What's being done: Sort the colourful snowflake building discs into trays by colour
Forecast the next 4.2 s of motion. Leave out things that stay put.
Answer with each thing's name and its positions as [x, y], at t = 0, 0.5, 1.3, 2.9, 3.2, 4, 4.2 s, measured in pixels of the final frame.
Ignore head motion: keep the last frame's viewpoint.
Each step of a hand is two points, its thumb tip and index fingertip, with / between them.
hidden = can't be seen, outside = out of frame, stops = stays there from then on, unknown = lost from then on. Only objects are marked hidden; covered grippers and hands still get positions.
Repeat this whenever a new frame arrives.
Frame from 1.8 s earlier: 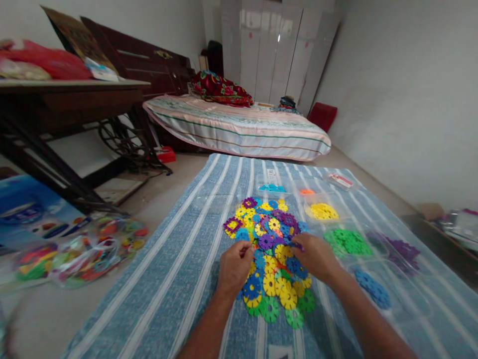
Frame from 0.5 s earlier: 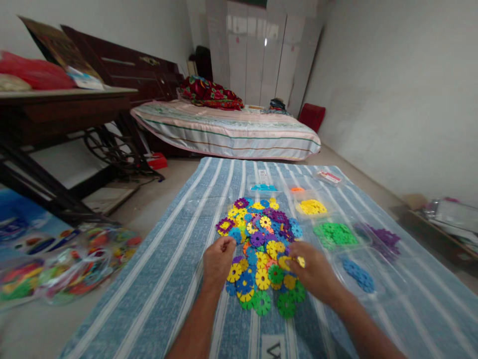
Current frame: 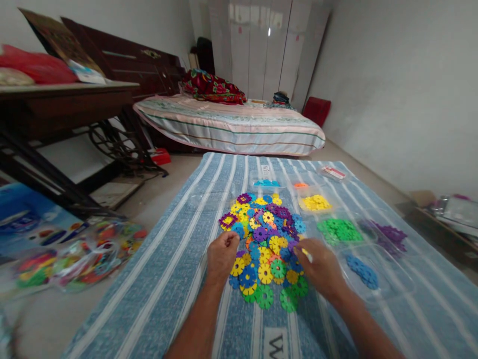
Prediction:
purple square building piece: [227, 220] [227, 220] [227, 220] [271, 255] [277, 261] [401, 213] [377, 220]
left hand: [237, 237]/[239, 238] [238, 237]/[240, 239] [241, 238]/[242, 238] [265, 268]/[265, 245] [270, 265]/[269, 251] [239, 243]/[237, 235] [232, 230]/[228, 224]
right hand: [299, 249]/[296, 247] [297, 277]/[297, 262] [281, 289]/[276, 279] [285, 266]/[281, 255] [292, 259]/[290, 261] [401, 219]/[404, 217] [363, 233]/[361, 230]

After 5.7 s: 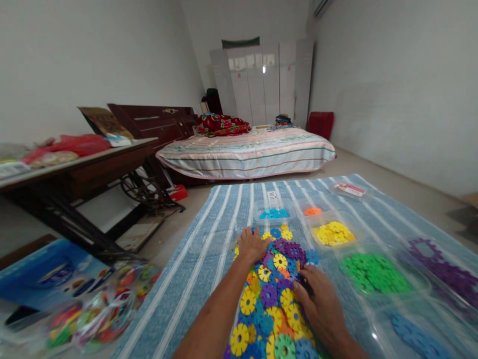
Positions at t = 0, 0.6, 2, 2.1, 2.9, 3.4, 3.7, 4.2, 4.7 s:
purple gear-shaped building piece: hidden hidden [241, 292] [243, 292] [261, 296] [261, 296] [261, 296] [252, 296] [386, 258]
left hand: [270, 238]/[259, 234] [267, 255]/[266, 257] [248, 299]/[243, 284] [251, 302]/[241, 284] [236, 281]/[240, 277] [247, 281]/[249, 271] [240, 270]/[242, 263] [241, 264]/[241, 259] [246, 264]/[243, 256]
right hand: [295, 288]/[298, 274] [296, 287]/[297, 275] [298, 288]/[299, 282] [297, 287]/[299, 283] [298, 289]/[297, 285] [292, 296]/[290, 290] [286, 304]/[285, 291] [259, 300]/[258, 297] [397, 264]/[398, 263]

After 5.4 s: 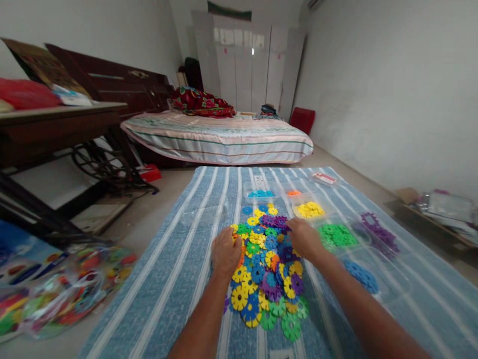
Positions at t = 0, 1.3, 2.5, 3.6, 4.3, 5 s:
purple notched building pieces: [276, 222] [375, 223] hidden hidden hidden hidden
purple snowflake disc: hidden [287, 251] [286, 250] [324, 234] hidden hidden
right hand: [292, 232]/[287, 229] [384, 211]/[387, 216] [294, 248]/[289, 244] [336, 239]/[335, 243] [319, 236]/[318, 238] [285, 232]/[278, 226]

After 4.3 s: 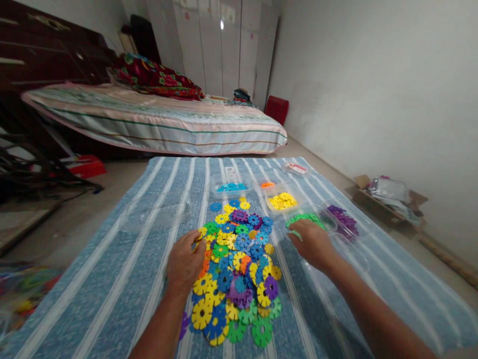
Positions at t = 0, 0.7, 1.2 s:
right hand: [291, 232]/[290, 233] [257, 231]/[250, 224] [263, 230]/[251, 216]

